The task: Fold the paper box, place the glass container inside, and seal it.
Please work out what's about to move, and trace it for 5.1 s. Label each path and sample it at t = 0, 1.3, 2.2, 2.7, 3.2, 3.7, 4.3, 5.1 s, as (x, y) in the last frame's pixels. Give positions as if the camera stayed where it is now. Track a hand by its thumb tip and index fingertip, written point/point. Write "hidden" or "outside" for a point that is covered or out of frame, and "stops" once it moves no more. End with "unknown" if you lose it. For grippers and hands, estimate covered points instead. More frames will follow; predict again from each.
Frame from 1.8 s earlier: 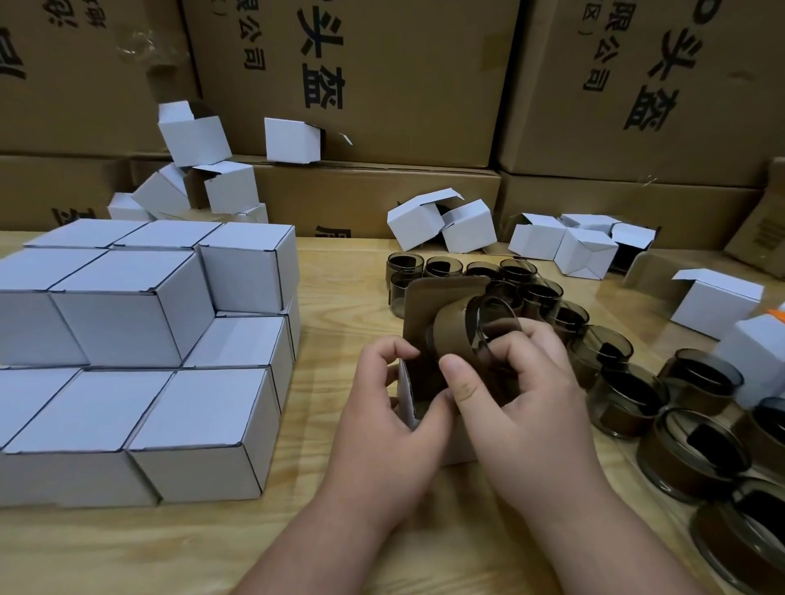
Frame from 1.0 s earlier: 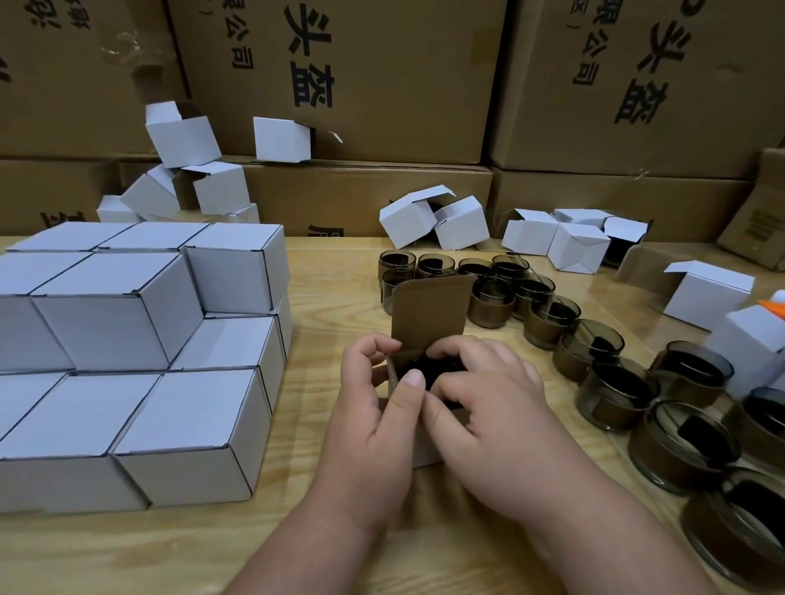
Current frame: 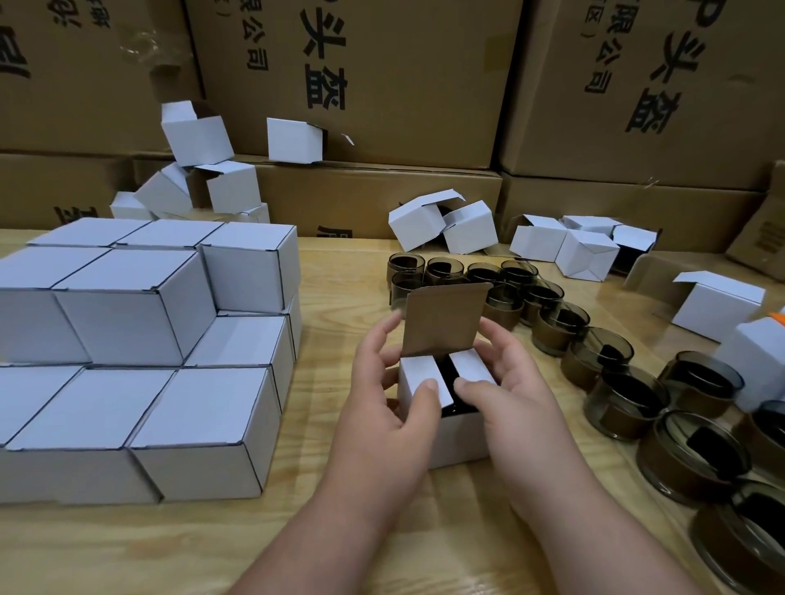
left hand: (430, 384)/(410, 312) (443, 405)/(452, 386) (469, 403)/(427, 341) (450, 386)/(423, 336) (461, 400)/(432, 345) (457, 399)/(433, 346) (442, 376)/(421, 357) (427, 401)/(429, 353)
right hand: (457, 383)/(466, 321) (467, 383)/(444, 359) (467, 366)/(446, 347) (455, 367)/(447, 350) (460, 378)/(448, 357) (451, 378)/(448, 357) (461, 360)/(444, 357) (444, 399)/(431, 364)

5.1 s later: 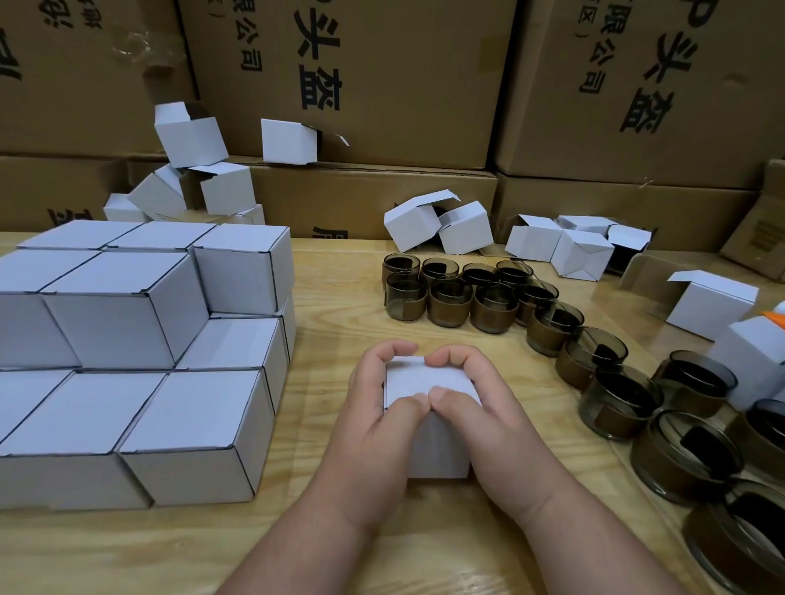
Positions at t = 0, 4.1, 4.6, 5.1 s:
white paper box: (432, 415) (286, 321) stops

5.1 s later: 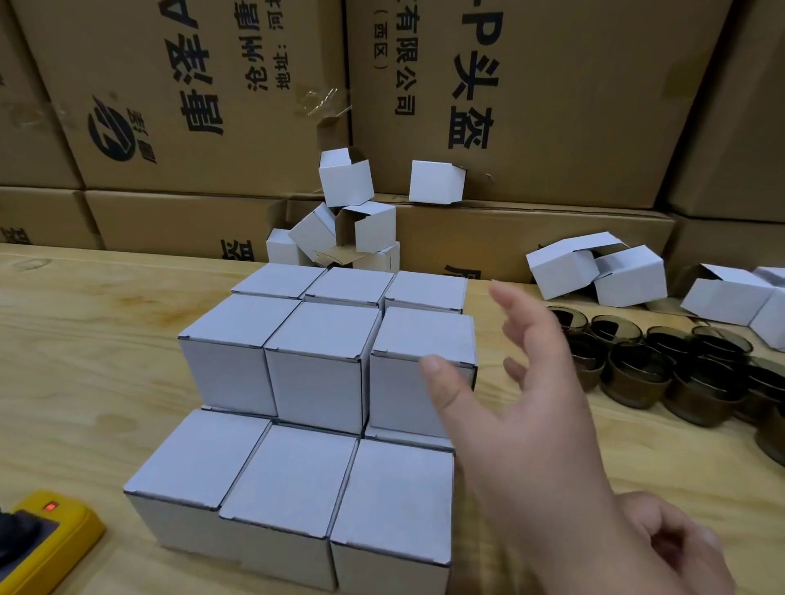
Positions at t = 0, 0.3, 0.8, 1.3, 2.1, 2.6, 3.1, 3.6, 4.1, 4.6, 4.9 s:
white paper box: (437, 183) (437, 183) (437, 183) (437, 183) (437, 183) (475, 224) (546, 303) (731, 505) (758, 577) (750, 575) (749, 575)

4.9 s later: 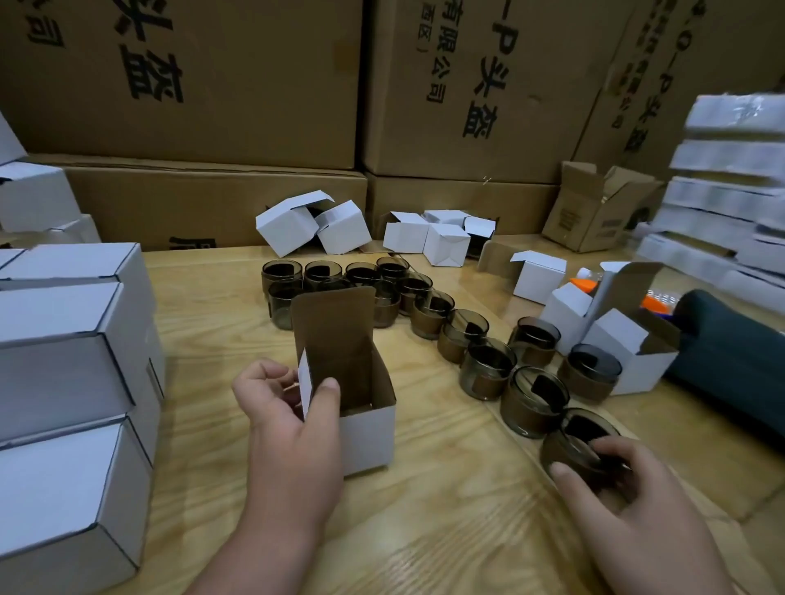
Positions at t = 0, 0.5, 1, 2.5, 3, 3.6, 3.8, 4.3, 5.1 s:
white paper box: (347, 411) (346, 403) hidden (325, 395) (332, 398) stops
smoked glass container: (580, 449) (534, 469) (289, 340) (349, 384) (352, 386) (344, 384) (345, 383) hidden hidden
left hand: (332, 382)/(296, 365) (330, 375)/(332, 344) (343, 368)/(314, 340) (323, 380)/(287, 349) (346, 371)/(308, 358) (325, 384)/(305, 336) (326, 378)/(312, 344) (324, 402)/(320, 352) (344, 375)/(321, 343)
right hand: (541, 467)/(576, 450) (505, 505)/(540, 474) (283, 373)/(319, 351) (337, 358)/(331, 367) (384, 343)/(369, 314) (360, 365)/(354, 318) (382, 337)/(350, 327) (363, 342)/(344, 345) (356, 332)/(343, 338)

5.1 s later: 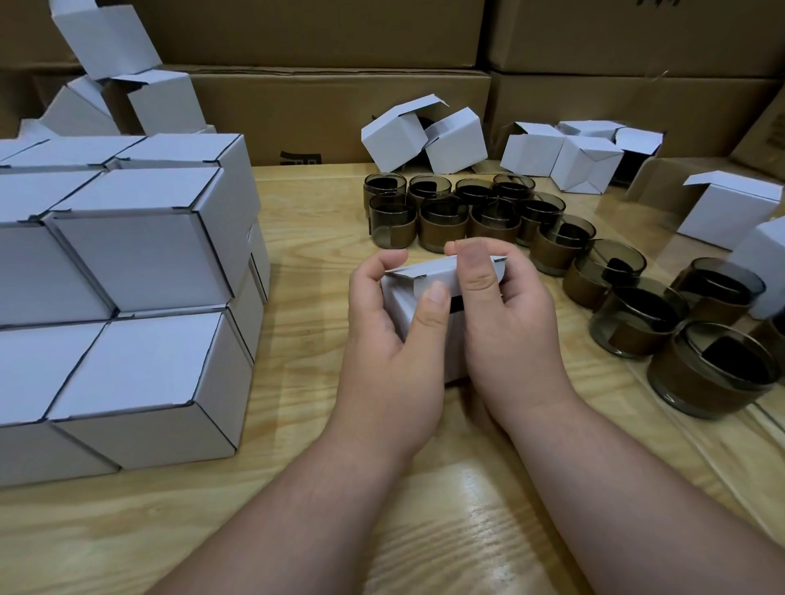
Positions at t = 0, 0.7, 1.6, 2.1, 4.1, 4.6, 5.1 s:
white paper box: (439, 317) (440, 316) (433, 313) (421, 309) hidden outside outside
left hand: (452, 291)/(427, 249) (451, 296)/(420, 253) (438, 329)/(417, 251) (405, 318)/(400, 252) unknown
right hand: (471, 241)/(451, 252) (457, 251)/(447, 255) (464, 303)/(454, 258) (449, 319)/(417, 270) unknown

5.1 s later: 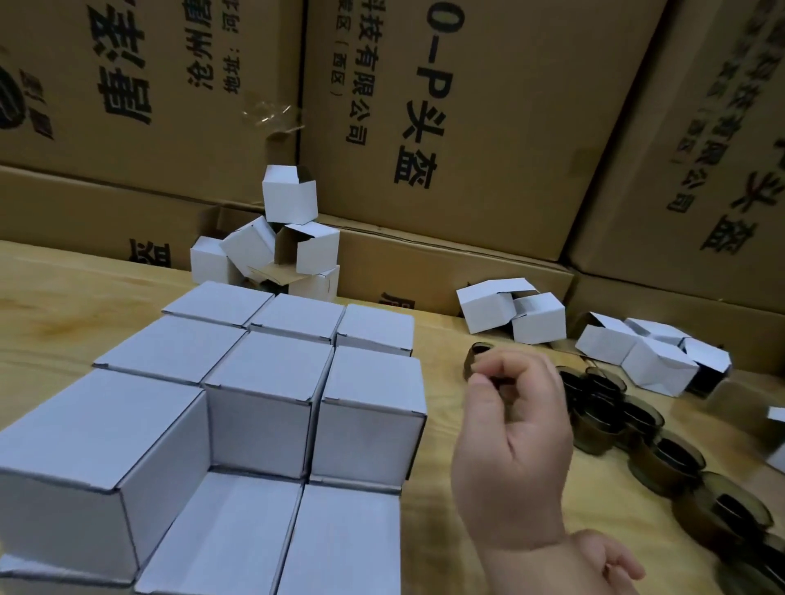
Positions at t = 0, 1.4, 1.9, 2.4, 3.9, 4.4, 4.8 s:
white paper box: (310, 248) hidden (410, 320) stops

